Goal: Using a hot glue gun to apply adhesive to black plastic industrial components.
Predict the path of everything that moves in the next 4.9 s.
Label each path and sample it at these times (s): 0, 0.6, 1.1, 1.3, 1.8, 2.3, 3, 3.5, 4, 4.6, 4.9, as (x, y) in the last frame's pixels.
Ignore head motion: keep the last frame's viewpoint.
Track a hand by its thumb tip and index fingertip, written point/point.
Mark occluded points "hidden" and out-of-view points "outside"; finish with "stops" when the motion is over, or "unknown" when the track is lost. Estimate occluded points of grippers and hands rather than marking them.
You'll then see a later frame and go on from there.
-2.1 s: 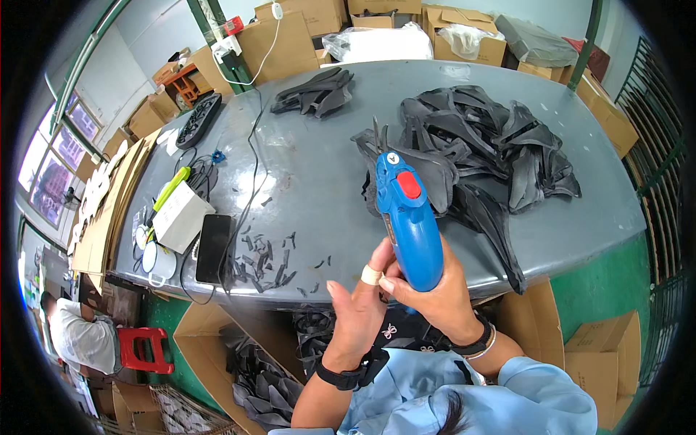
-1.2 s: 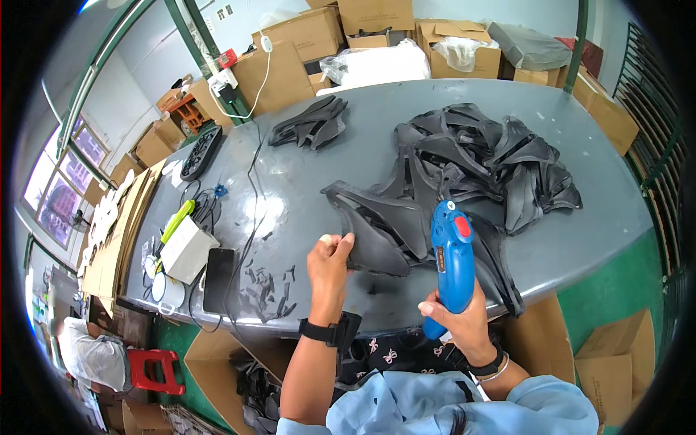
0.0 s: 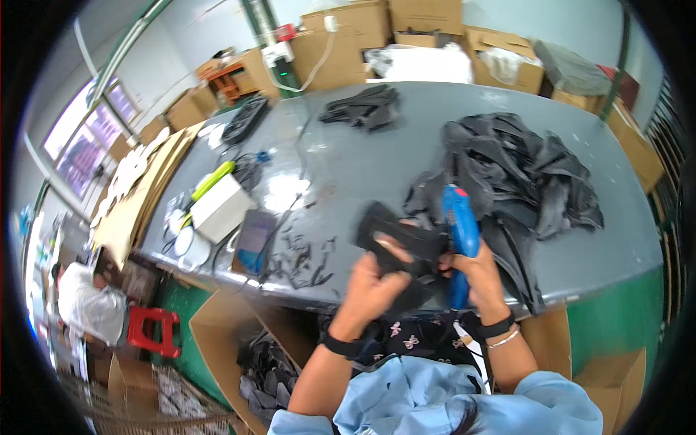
blue electric cutter with red button: (461, 226) (449, 229) (380, 285) (382, 259) (344, 355) (335, 360) (373, 252) (332, 322) (328, 361) (342, 353) (344, 356)
black forked saddle-shaped piece: (405, 252) (368, 273) (367, 350) (332, 342) (255, 330) (266, 326) (347, 342) (231, 365) (218, 382) (209, 377) (214, 383)
left hand: (404, 279)/(405, 261) (368, 303)/(372, 289) (336, 345)/(336, 327) (294, 342)/(291, 325) (257, 362)/(240, 342) (285, 364)/(259, 350) (349, 393)/(339, 379) (239, 369)/(246, 334) (231, 393)/(227, 344) (222, 365)/(239, 337) (245, 360)/(236, 336)
right hand: (450, 259)/(454, 241) (422, 274)/(444, 239) (392, 327)/(397, 285) (380, 312)/(391, 277) (359, 386)/(365, 351) (353, 391)/(358, 357) (362, 314)/(380, 281) (335, 372)/(349, 323) (342, 404)/(348, 357) (369, 377)/(362, 347) (372, 378)/(363, 351)

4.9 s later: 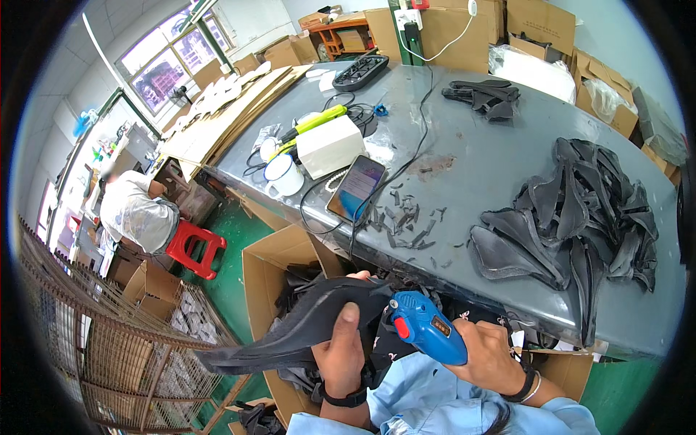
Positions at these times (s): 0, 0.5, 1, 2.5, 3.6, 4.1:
blue electric cutter with red button: (428, 327) (427, 330) (426, 331) (421, 342) (444, 310) (428, 334)
black forked saddle-shaped piece: (304, 324) (310, 327) (284, 299) (328, 333) (304, 325) (299, 317)
left hand: (344, 305)/(335, 276) (355, 305)/(344, 283) (376, 311)/(373, 287) (333, 287)/(332, 276) (313, 270)/(328, 263) (366, 314)/(368, 300)
right hand: (445, 357)/(453, 326) (440, 361)/(451, 329) (447, 362)/(454, 330) (433, 381)/(438, 339) (450, 346)/(466, 313) (454, 360)/(457, 333)

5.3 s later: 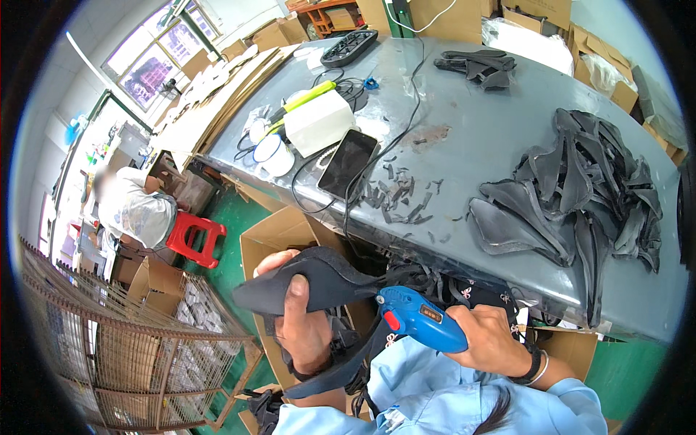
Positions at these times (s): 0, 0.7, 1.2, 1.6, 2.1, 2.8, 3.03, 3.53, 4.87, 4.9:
blue electric cutter with red button: (421, 319) (415, 322) (417, 318) (418, 327) (475, 223) (436, 298) (438, 300) (437, 304) (421, 313) (424, 311)
black forked saddle-shaped piece: (318, 294) (339, 317) (334, 317) (357, 355) (413, 311) (331, 302) (317, 276) (313, 266) (300, 310) (300, 310)
left hand: (301, 281)/(271, 251) (331, 309)/(302, 287) (359, 304)/(356, 287) (380, 332)/(398, 299) (425, 352)/(438, 294) (337, 316)/(330, 288) (335, 306)/(339, 279) (335, 292)/(340, 266) (332, 292)/(340, 288) (344, 275)/(352, 270)
right hand: (445, 346)/(450, 318) (431, 357)/(438, 321) (444, 346)/(448, 317) (442, 354)/(446, 320) (461, 283)/(476, 240) (447, 329)/(462, 300) (452, 332)/(465, 301) (457, 332)/(466, 303) (444, 337)/(452, 310) (443, 338)/(452, 312)

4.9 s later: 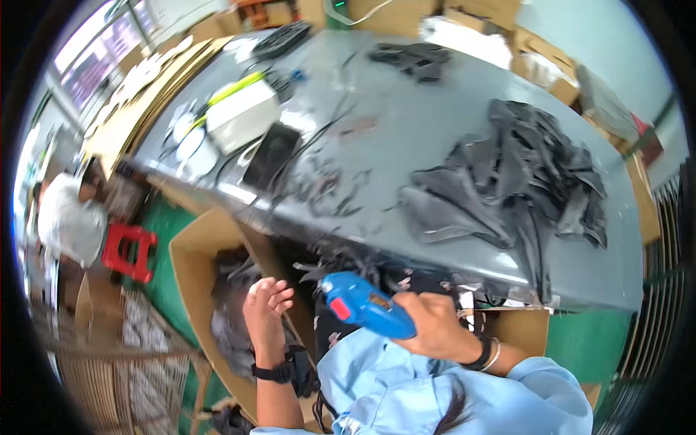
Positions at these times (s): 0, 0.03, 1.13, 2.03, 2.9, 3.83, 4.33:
blue electric cutter with red button: (367, 306) (370, 304) (390, 282) (408, 216) (374, 302) stops
black forked saddle-shaped piece: (451, 209) (451, 209) (343, 232) (384, 295) (240, 316) (227, 322) (238, 326)
left hand: (269, 290)/(276, 285) (280, 270)/(288, 265) (318, 262)/(305, 239) (357, 289)/(347, 266) (233, 327)/(234, 270) (263, 295)/(260, 257) (283, 290)/(258, 261)
right hand: (395, 329)/(401, 301) (394, 330)/(400, 303) (403, 314)/(418, 286) (405, 281)/(420, 233) (376, 347)/(401, 300) (401, 331)/(408, 299) (399, 333)/(409, 301)

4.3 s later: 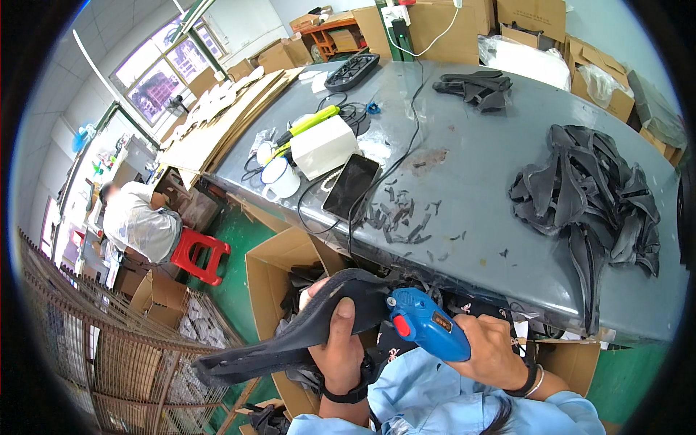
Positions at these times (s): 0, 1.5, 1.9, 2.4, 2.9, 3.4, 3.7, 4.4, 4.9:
blue electric cutter with red button: (427, 324) (464, 273) (445, 226) (422, 243) (411, 260) (450, 241) (419, 255) (429, 256) (419, 266)
black forked saddle-shaped piece: (307, 328) (373, 300) (407, 310) (396, 320) (393, 342) (402, 342) (408, 342) (403, 341) (394, 351)
left hand: (348, 303)/(330, 280) (418, 323)/(418, 311) (439, 333)/(435, 307) (444, 339)/(434, 303) (407, 302)/(396, 286) (409, 315)/(394, 316) (420, 320)/(402, 310) (405, 329)/(391, 310) (413, 316)/(407, 302)
right hand: (444, 352)/(455, 323) (442, 328)/(472, 283) (418, 295)/(453, 243) (431, 299)/(448, 250) (416, 320)/(434, 266) (427, 310)/(447, 268) (423, 308)/(444, 266) (410, 324)/(427, 273) (421, 328)/(432, 283)

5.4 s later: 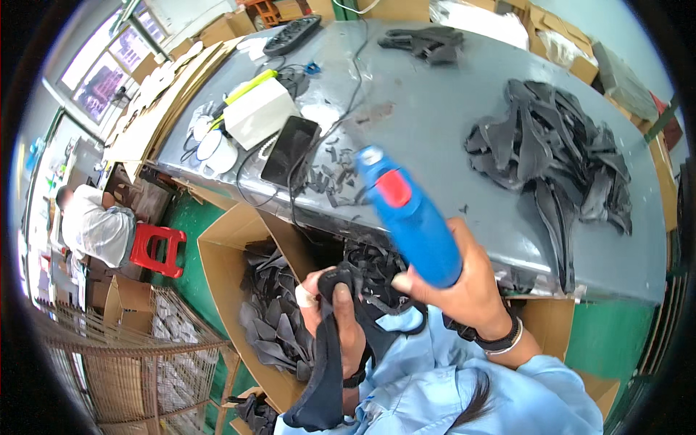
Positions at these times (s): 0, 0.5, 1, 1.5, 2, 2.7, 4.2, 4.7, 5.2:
blue electric cutter with red button: (410, 217) (369, 233) (384, 212) (382, 231) (371, 247) (375, 267) (349, 312) (353, 320) (364, 304)
black forked saddle-shaped piece: (339, 332) (345, 326) (352, 314) (363, 308) (367, 324) (364, 329) (234, 294) (262, 293) (289, 298)
left hand: (342, 286)/(333, 277) (355, 283)/(348, 273) (368, 303)/(360, 279) (380, 303)/(365, 286) (376, 306)/(363, 288) (366, 300)/(355, 283) (289, 288)/(269, 255) (292, 298)/(294, 254) (304, 290)/(323, 257)
right hand: (398, 282)/(423, 235) (364, 309)/(377, 250) (383, 282)/(390, 229) (383, 303)/(386, 250) (379, 309)/(391, 258) (397, 314)/(394, 268) (366, 344)/(376, 305) (363, 360)/(381, 316) (373, 357)/(393, 301)

